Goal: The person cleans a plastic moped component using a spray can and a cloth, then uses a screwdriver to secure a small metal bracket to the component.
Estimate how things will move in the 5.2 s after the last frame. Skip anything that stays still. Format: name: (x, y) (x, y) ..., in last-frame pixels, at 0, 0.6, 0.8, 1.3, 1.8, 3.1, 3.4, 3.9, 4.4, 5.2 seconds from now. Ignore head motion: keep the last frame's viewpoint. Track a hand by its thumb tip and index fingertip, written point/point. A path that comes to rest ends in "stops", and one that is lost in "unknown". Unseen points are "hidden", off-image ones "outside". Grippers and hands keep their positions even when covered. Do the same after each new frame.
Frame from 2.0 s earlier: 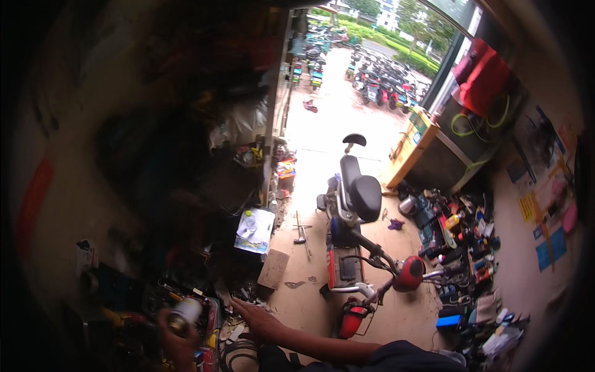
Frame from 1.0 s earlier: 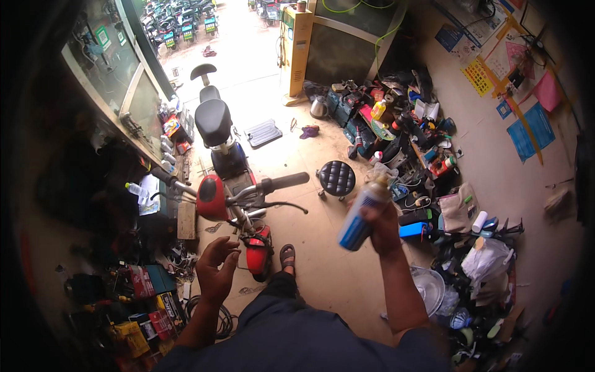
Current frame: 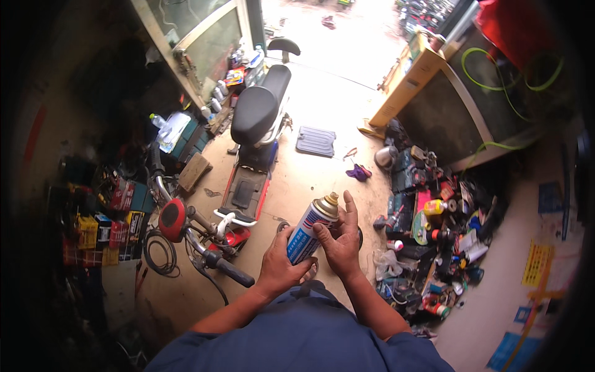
blue and white spray can: (311, 230) (280, 179) (279, 169) (304, 157) (307, 167) (311, 169) (312, 168) (317, 170) (346, 141) (352, 141)
left hand: (315, 259)/(294, 229) (293, 206)/(262, 187) (295, 190)/(264, 178) (312, 169)/(299, 163) (312, 179)/(302, 172) (319, 180)/(303, 172) (319, 178)/(303, 170) (325, 184)/(315, 172) (308, 169)/(307, 167) (297, 150)/(288, 151)
right hand: (316, 225)/(343, 194) (281, 168)/(291, 143) (278, 161)/(280, 138) (303, 154)/(299, 142) (306, 163)/(305, 155) (314, 173)/(312, 152) (317, 171)/(315, 149) (319, 172)/(318, 151) (351, 132)/(357, 119) (352, 134)/(365, 122)

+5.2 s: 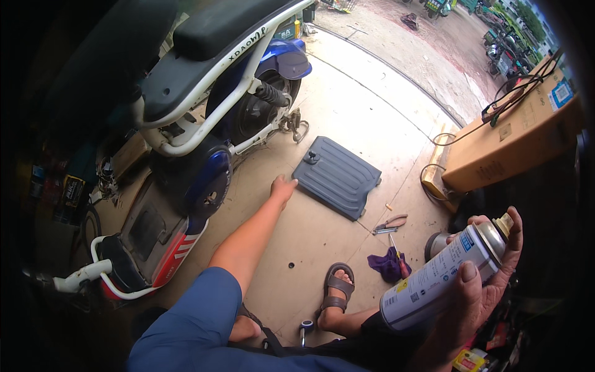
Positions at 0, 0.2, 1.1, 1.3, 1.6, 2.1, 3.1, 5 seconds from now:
blue and white spray can: (444, 276) (437, 273) (314, 356) (289, 335) (298, 320) (303, 305) (304, 301) (459, 239)
dark ribbed plastic cover with lock: (337, 177) (338, 177) (266, 259) (256, 281) (255, 290) (261, 289) (262, 291) (277, 296)
key with black head: hidden hidden (299, 232) (290, 257) (285, 272) (292, 270) (294, 274) (288, 266)
left hand: (297, 181)/(284, 176) (303, 177)/(293, 179) (261, 232)/(267, 226) (254, 246)/(261, 241) (254, 254)/(265, 251) (260, 252)/(269, 249) (265, 256)/(271, 253) (250, 255)/(256, 244)
right hand: (468, 265)/(512, 213) (456, 256)/(505, 205) (317, 296)/(347, 258) (292, 291)/(299, 272) (297, 289)/(303, 270) (302, 283)/(308, 262) (302, 279)/(309, 258) (456, 209)/(478, 178)

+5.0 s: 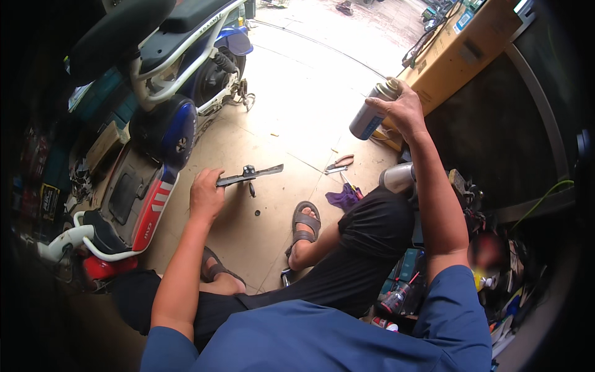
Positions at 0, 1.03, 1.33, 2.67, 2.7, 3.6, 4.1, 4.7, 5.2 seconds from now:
blue and white spray can: (374, 110) (368, 167) stops
dark ribbed plastic cover with lock: (242, 178) (244, 146) (213, 132) (203, 159) (204, 158) (213, 154) (210, 157) stops
key with black head: (252, 190) (261, 150) (241, 133) (232, 160) stops
left hand: (219, 184)/(222, 173) (223, 164)/(221, 157) (200, 160)/(195, 154) (199, 193)/(194, 165) (199, 193)/(194, 165) (200, 192)/(201, 164) (197, 194)/(197, 165) stops
right hand: (371, 102)/(387, 84) (292, 135)/(290, 135) (239, 143)/(246, 143) (241, 147)/(232, 172) (243, 148)/(233, 172) (246, 143)/(243, 173) (234, 156)/(238, 181) (235, 161)/(242, 187) (231, 164)/(238, 177)

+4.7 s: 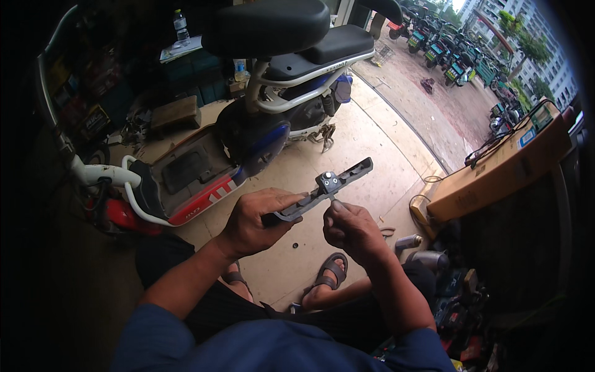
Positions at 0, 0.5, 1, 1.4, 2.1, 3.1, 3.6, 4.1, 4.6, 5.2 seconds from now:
dark ribbed plastic cover with lock: (319, 193) (315, 191) (311, 194) (309, 194) (305, 198) (324, 190) (329, 189) (327, 184) stops
key with black head: (333, 202) (328, 198) (324, 198) (324, 199) (320, 199) (337, 204) (339, 205) (340, 197) (342, 201) (336, 198)
right hand: (336, 203)/(330, 225) (326, 202)/(322, 214) (320, 204)/(327, 205) (320, 204)/(322, 209) (322, 200)/(314, 214) (347, 198)/(329, 225) (337, 210)/(332, 224) (338, 205)/(330, 202) (355, 195)/(339, 214) (332, 209)/(332, 206)

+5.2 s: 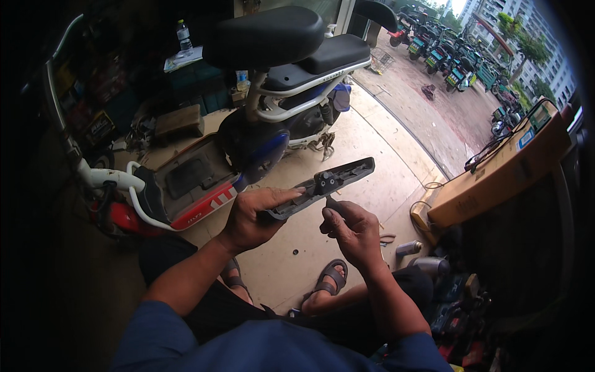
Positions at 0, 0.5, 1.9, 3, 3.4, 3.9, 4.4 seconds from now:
dark ribbed plastic cover with lock: (318, 190) (312, 192) (308, 197) (315, 200) (314, 200) (311, 199) (308, 213)
left hand: (289, 211)/(300, 192) (294, 212)/(296, 194) (287, 216)/(292, 199) (296, 211)/(294, 199) (294, 209)/(291, 197) (294, 211)/(293, 200) (295, 220)/(295, 206)
right hand: (326, 214)/(327, 211) (319, 212)/(330, 203) (339, 203)/(319, 220) (331, 203)/(319, 226) (331, 204)/(318, 225) (330, 206)/(320, 225) (329, 211)/(323, 227)

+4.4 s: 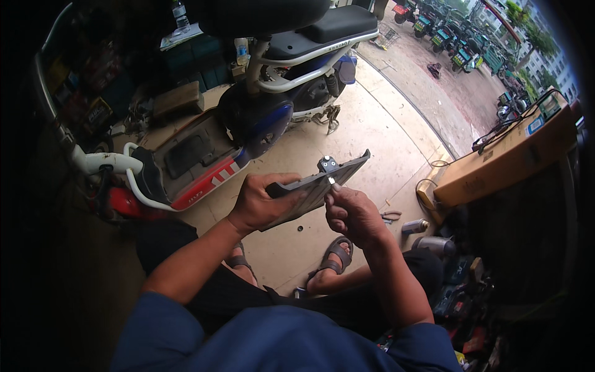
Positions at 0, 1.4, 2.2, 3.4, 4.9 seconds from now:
dark ribbed plastic cover with lock: (314, 188) (315, 183) (320, 167) (328, 175) (309, 189)
key with black head: (333, 184) (328, 185) (333, 171) (293, 163) (288, 186)
left hand: (300, 195)/(300, 180) (303, 196)/(300, 183) (307, 191)/(307, 176) (293, 179)/(277, 147) (292, 192)/(286, 192)
right hand: (337, 185)/(330, 203) (330, 184)/(323, 205) (345, 165)/(332, 189) (344, 191)/(347, 180) (326, 211)/(333, 208)

